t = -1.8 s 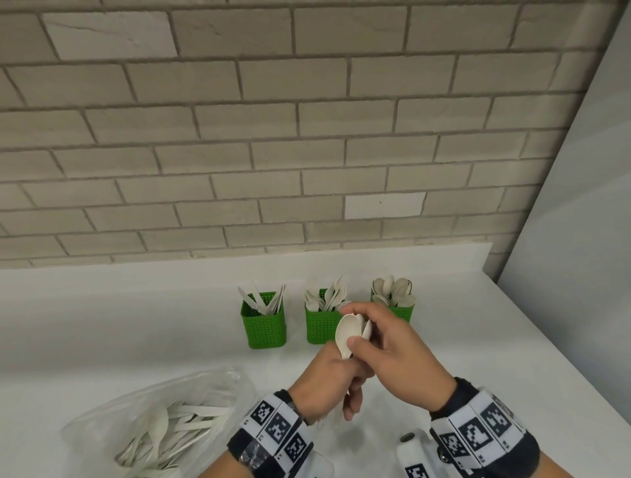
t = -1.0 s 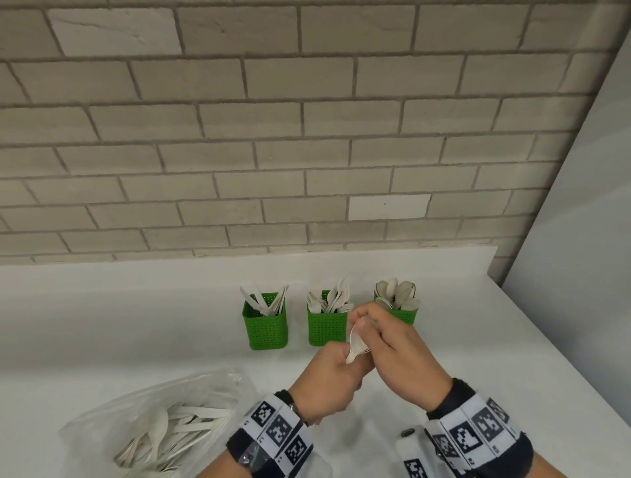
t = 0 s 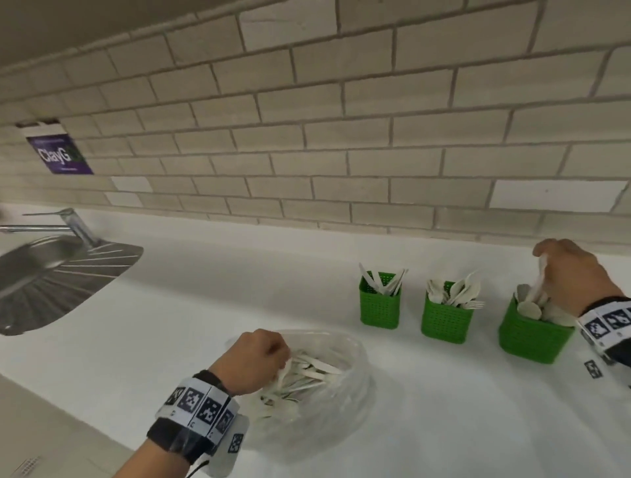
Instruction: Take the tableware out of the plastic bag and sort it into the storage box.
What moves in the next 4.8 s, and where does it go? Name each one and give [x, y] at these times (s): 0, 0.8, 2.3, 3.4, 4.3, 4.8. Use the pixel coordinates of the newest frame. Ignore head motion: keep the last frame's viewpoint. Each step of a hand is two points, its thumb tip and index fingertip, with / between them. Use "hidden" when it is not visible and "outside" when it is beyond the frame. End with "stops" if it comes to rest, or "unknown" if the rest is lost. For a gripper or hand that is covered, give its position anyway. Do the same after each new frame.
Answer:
bunch of mixed white cutlery: hidden hidden hidden [309, 364] [279, 357] [359, 292]
left hand: [285, 349]/[283, 364] [302, 381]/[308, 343] [315, 388]/[313, 363] [293, 374]/[305, 345] [255, 374]/[263, 372] [394, 276]/[386, 291]
right hand: [554, 276]/[535, 255] [526, 328]/[511, 312] [395, 424]/[377, 417] [401, 437]/[390, 443] [406, 441]/[396, 451] [438, 324]/[394, 324]

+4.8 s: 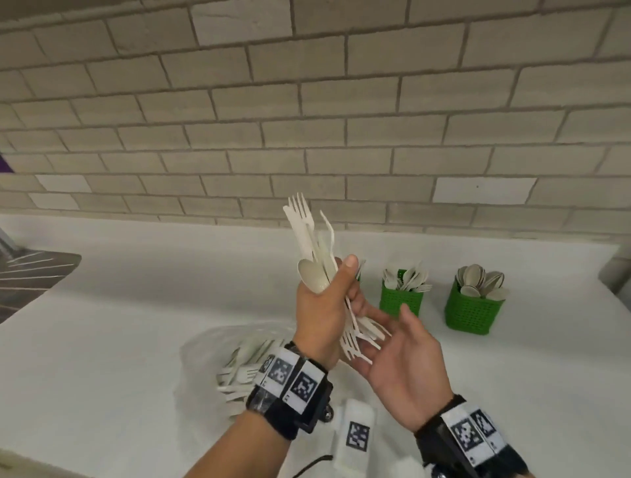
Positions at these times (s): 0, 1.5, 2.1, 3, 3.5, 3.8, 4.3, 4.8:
bunch of mixed white cutlery: [325, 278] [370, 304] [359, 314] [402, 338] [396, 342] [403, 331] [383, 328] [360, 328]
white plastic knife: hidden hidden hidden hidden hidden hidden [394, 293] [362, 294]
left hand: [356, 261]/[350, 275] [395, 289]/[398, 303] [384, 292]/[380, 307] [430, 328]/[433, 341] [423, 353]/[423, 335] [429, 350]/[417, 320] [403, 348]/[401, 332] [383, 343]/[375, 343]
right hand: [395, 303]/[357, 307] [391, 380]/[391, 344] [394, 372]/[388, 356] [451, 315]/[424, 316] [432, 326]/[422, 315] [401, 312]/[407, 306] [395, 288]/[388, 289] [360, 288]/[373, 306]

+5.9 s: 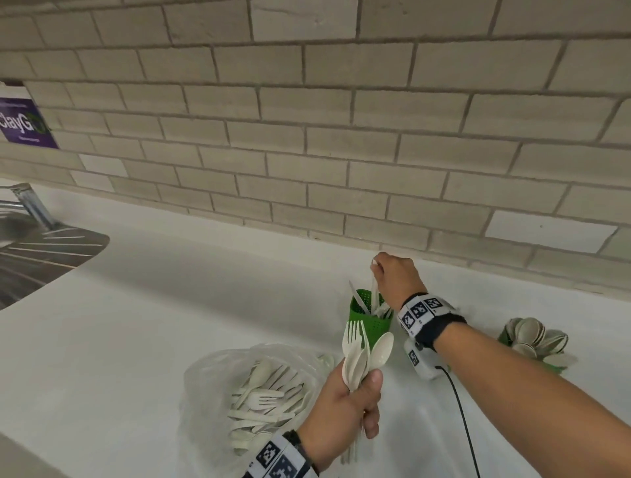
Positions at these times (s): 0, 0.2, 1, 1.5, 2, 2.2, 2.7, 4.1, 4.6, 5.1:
bunch of mixed white cutlery: [360, 367] [364, 367] [446, 416] [415, 405] [352, 392] [358, 387] [401, 383] [426, 447] [392, 412] [404, 393]
white plastic knife: hidden hidden [445, 362] [460, 296] [374, 285] [374, 299] hidden hidden hidden hidden
pair of white plastic forks: hidden hidden hidden hidden hidden hidden hidden [500, 304] [467, 285] hidden
left hand: [383, 373]/[380, 371] [384, 373]/[385, 378] [488, 424]/[483, 439] [442, 420]/[449, 421] [373, 395]/[379, 405] [380, 386]/[389, 368] [421, 387]/[432, 372] [459, 461]/[466, 477] [419, 426]/[426, 438] [428, 395]/[436, 409]
right hand: [376, 263]/[377, 268] [378, 287]/[374, 289] [458, 379]/[449, 377] [503, 257]/[504, 261] [381, 260]/[382, 260] [381, 283]/[380, 285] [433, 307]/[413, 325] [526, 268]/[517, 262] [462, 271]/[455, 266] [434, 300]/[428, 293]

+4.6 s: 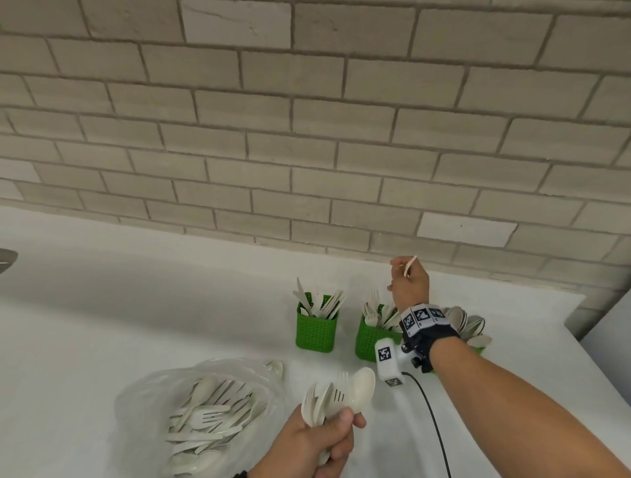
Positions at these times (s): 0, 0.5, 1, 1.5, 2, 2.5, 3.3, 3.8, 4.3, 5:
bunch of mixed white cutlery: [333, 408] [344, 388] [386, 411] [389, 377] [382, 371] [342, 360] [338, 325] [456, 277] [464, 269] hidden
few white plastic forks: hidden hidden [406, 381] [490, 318] [419, 322] [415, 273] hidden hidden hidden hidden
left hand: [357, 417]/[365, 428] [365, 386]/[373, 399] [414, 420]/[423, 430] [408, 382]/[414, 397] [401, 382]/[394, 397] [349, 355]/[351, 376] [335, 315]/[351, 332] [472, 280]/[471, 290] [479, 276]/[479, 277] [475, 291]/[478, 278]
right hand: [398, 268]/[391, 264] [369, 297]/[364, 290] [403, 375]/[403, 368] [444, 287]/[449, 288] [387, 313]/[397, 319] [411, 241]/[407, 241] [381, 290]/[381, 272] outside outside outside

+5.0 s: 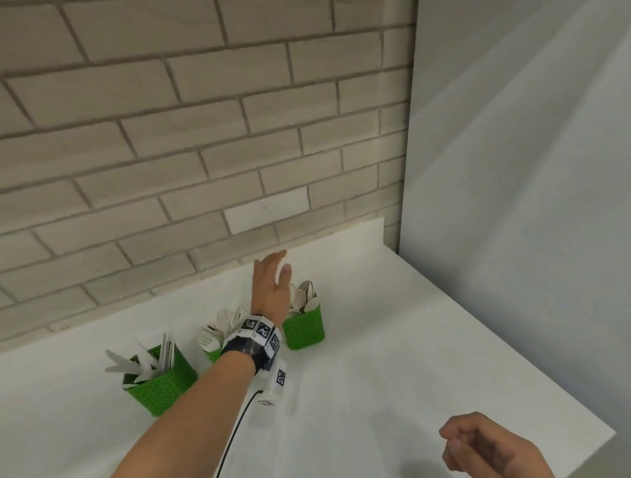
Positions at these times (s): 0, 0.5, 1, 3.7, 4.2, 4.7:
left hand: [286, 266]/[286, 253] [287, 287]/[274, 267] outside unknown

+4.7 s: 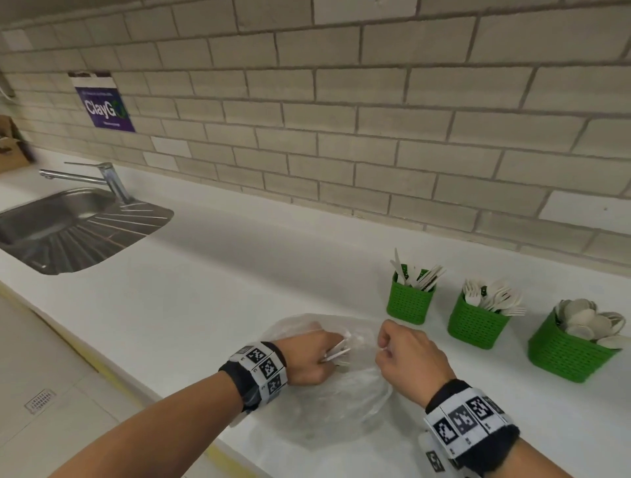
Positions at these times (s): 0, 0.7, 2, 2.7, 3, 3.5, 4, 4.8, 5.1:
clear plastic bag of cutlery: [330, 382] [332, 377] [336, 370] stops
bunch of white forks and knives: [335, 352] [339, 346] [327, 268] [303, 271] [302, 272] [279, 259] [258, 224] [453, 291] [499, 319]
few white plastic utensils: hidden hidden hidden hidden [319, 327] [335, 321] [322, 366] hidden hidden
left hand: [339, 361]/[328, 361] [326, 354]/[326, 350] [329, 279]/[333, 281] [310, 279]/[316, 271] [307, 279]/[313, 271] [292, 264]/[295, 256] [269, 234]/[272, 223] [471, 307]/[470, 260] [528, 332]/[529, 311]
right hand: [385, 350]/[381, 344] [375, 361]/[370, 337] [369, 358]/[374, 325] [321, 344]/[323, 326] [323, 336]/[329, 339] [349, 360]/[341, 344] [347, 390]/[343, 376] [475, 326]/[431, 316] [509, 332]/[478, 309]

